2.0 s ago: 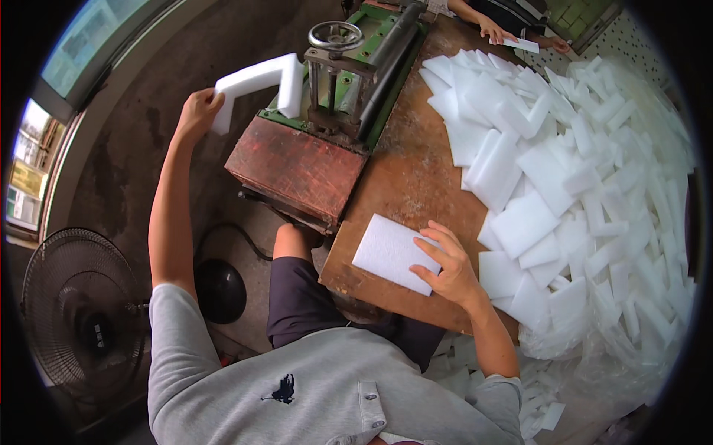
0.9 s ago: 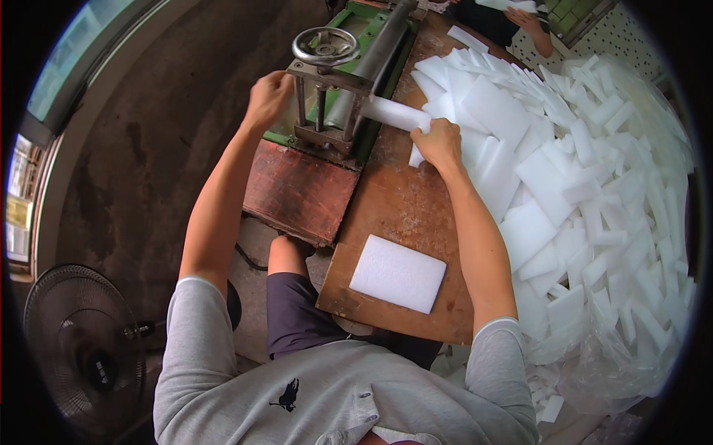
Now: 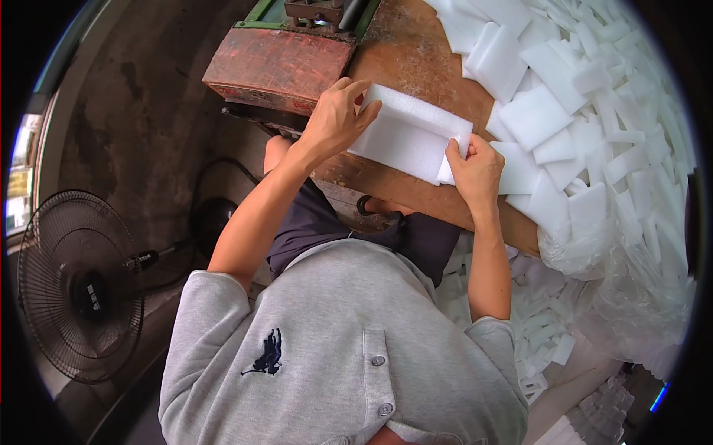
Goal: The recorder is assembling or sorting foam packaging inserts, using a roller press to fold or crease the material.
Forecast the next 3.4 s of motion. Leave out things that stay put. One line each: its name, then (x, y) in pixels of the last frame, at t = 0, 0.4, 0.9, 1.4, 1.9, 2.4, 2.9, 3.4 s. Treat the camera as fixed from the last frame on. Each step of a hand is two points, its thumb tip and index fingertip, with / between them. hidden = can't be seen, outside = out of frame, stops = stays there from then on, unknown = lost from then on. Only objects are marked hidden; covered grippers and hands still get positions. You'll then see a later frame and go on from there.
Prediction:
U-shaped white foam piece: (418, 112) (418, 113) (419, 115) (419, 119) (423, 124) (658, 353) (628, 361) hidden
rectangular white foam sheet: (399, 146) (399, 146) (402, 146) (414, 153) (425, 161) (650, 368) (625, 366) hidden
U-shaped white foam piece: hidden hidden hidden hidden hidden hidden (649, 148) (657, 160)
rectangular white foam sheet: (501, 63) (501, 63) (501, 63) (501, 63) (501, 63) (501, 63) (488, 54) (399, 131)
left hand: (378, 104)/(369, 84) (376, 106)/(369, 85) (377, 108)/(370, 86) (465, 245)/(497, 211) (427, 183)/(446, 133) (460, 72)/(443, 55) (456, 51)/(451, 54) (358, 101)/(359, 90)
right hand: (451, 142)/(464, 155) (450, 143)/(463, 155) (448, 144)/(462, 161) (453, 150)/(468, 162) (454, 150)/(465, 159) (621, 302)/(632, 261) (650, 172)/(662, 183) (641, 169)/(647, 163)

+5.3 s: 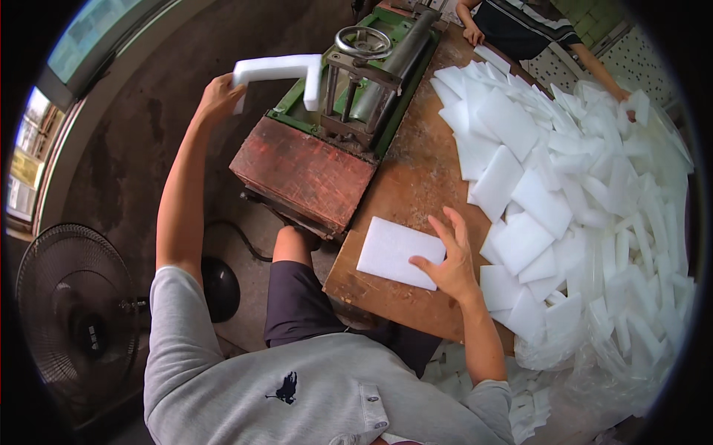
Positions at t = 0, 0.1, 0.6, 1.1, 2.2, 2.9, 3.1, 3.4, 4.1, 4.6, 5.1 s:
U-shaped white foam piece: (278, 67) (294, 65) (336, 83) (439, 125) (419, 243) (419, 239) (418, 238) (438, 245) (532, 288) hidden hidden
rectangular white foam sheet: (401, 254) (401, 255) (401, 255) (401, 255) (401, 255) (403, 258) (406, 259) (428, 271) (509, 302) hidden hidden
U-shaped white foam piece: hidden hidden hidden hidden hidden hidden hidden hidden hidden (612, 181) (601, 169)
white foam sheet with a rounded corner: (497, 181) (497, 181) (497, 181) (497, 181) (497, 181) (497, 181) (497, 181) (497, 181) (497, 181) (475, 189) (421, 238)
left hand: (243, 86)/(241, 82) (260, 80)/(258, 77) (312, 84)/(307, 80) (301, 85)/(304, 83) (379, 223)/(369, 215) (378, 223)/(368, 220) (381, 224)/(377, 211) (454, 354)/(471, 336) (451, 197)/(442, 173) (446, 181)/(439, 174) (387, 206)/(389, 201)
right hand: (410, 261)/(431, 219) (414, 235)/(433, 199) (397, 127)/(405, 133) (460, 152)/(470, 159) (444, 249)/(455, 256) (441, 242)/(453, 254) (444, 241)/(456, 253) (465, 261)/(478, 276) (555, 316)/(558, 314) (611, 212)/(628, 210) (590, 180)/(623, 171)

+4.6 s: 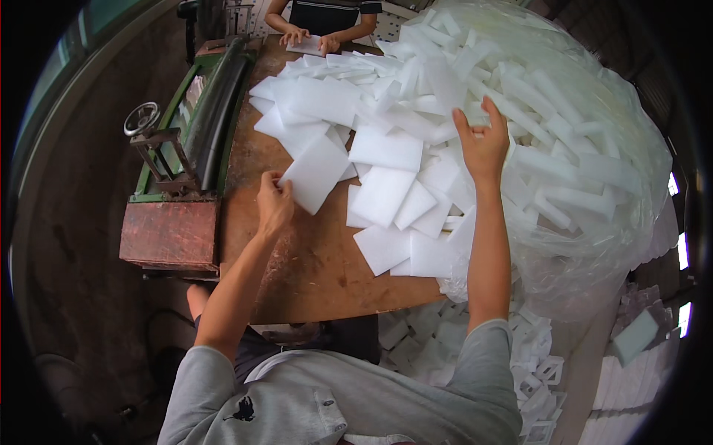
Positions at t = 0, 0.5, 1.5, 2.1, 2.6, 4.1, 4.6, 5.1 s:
U-shaped white foam piece: (442, 87) (426, 85) (341, 219) (276, 174) (263, 177) (139, 143) (183, 149) (252, 139)
white foam sheet with a rounded corner: (315, 174) (289, 241) (273, 264) stops
left hand: (289, 181)/(283, 178) (248, 230)/(250, 224) (237, 235)/(237, 224) (386, 325)/(381, 302) (388, 329)/(382, 315) (129, 156)/(126, 160) (162, 150)/(161, 150) (139, 160)/(146, 156)
right hand: (456, 115)/(480, 102) (422, 101)/(455, 72) (393, 219)/(401, 187) (300, 178)/(322, 155) (304, 187)/(319, 160) (273, 223)/(271, 195) (229, 154)/(242, 157) (299, 156)/(312, 160)

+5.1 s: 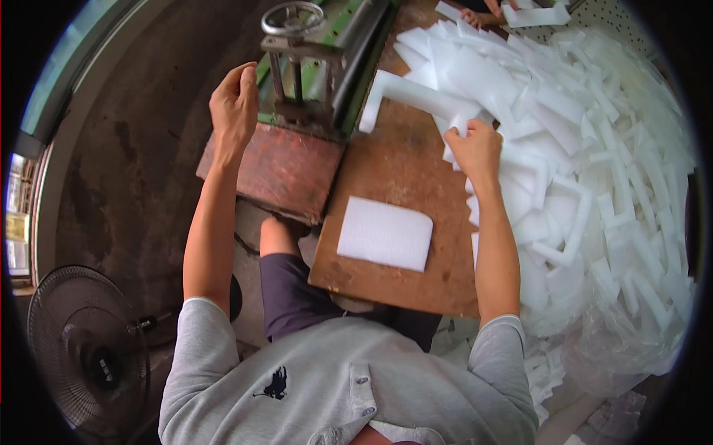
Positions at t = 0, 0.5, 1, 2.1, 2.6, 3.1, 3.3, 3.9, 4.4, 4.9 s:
U-shaped white foam piece: (421, 97) (402, 245) (397, 249) (396, 218) (408, 221) (643, 384) hidden hidden hidden hidden
white foam sheet with a rounded corner: (385, 234) (385, 234) (385, 234) (386, 247) (396, 251) (636, 392) hidden hidden hidden hidden
U-shaped white foam piece: (521, 159) (521, 159) (521, 159) (521, 159) (521, 159) (521, 159) (511, 156) (430, 184) (337, 231) (355, 251)
rectangular white foam sheet: (501, 203) (501, 203) (501, 203) (501, 203) (501, 203) (501, 203) (501, 203) (506, 232) (404, 227) (396, 216)
left hand: (255, 70)/(263, 68) (362, 206)/(347, 194) (356, 209)/(340, 208) (433, 314)/(453, 290) (385, 238)/(409, 206) (444, 195)/(435, 163) (482, 174)/(467, 148) (372, 201)/(362, 192) (289, 249)/(283, 230) (315, 258)/(304, 243)
right hand: (449, 131)/(460, 139) (434, 235)/(442, 237) (429, 235)/(436, 233) (426, 237)/(436, 241) (425, 237)/(435, 242) (603, 357)/(613, 313) (516, 274)/(522, 260) (495, 274)/(489, 272) (439, 219)/(440, 206) (398, 245)/(415, 209)

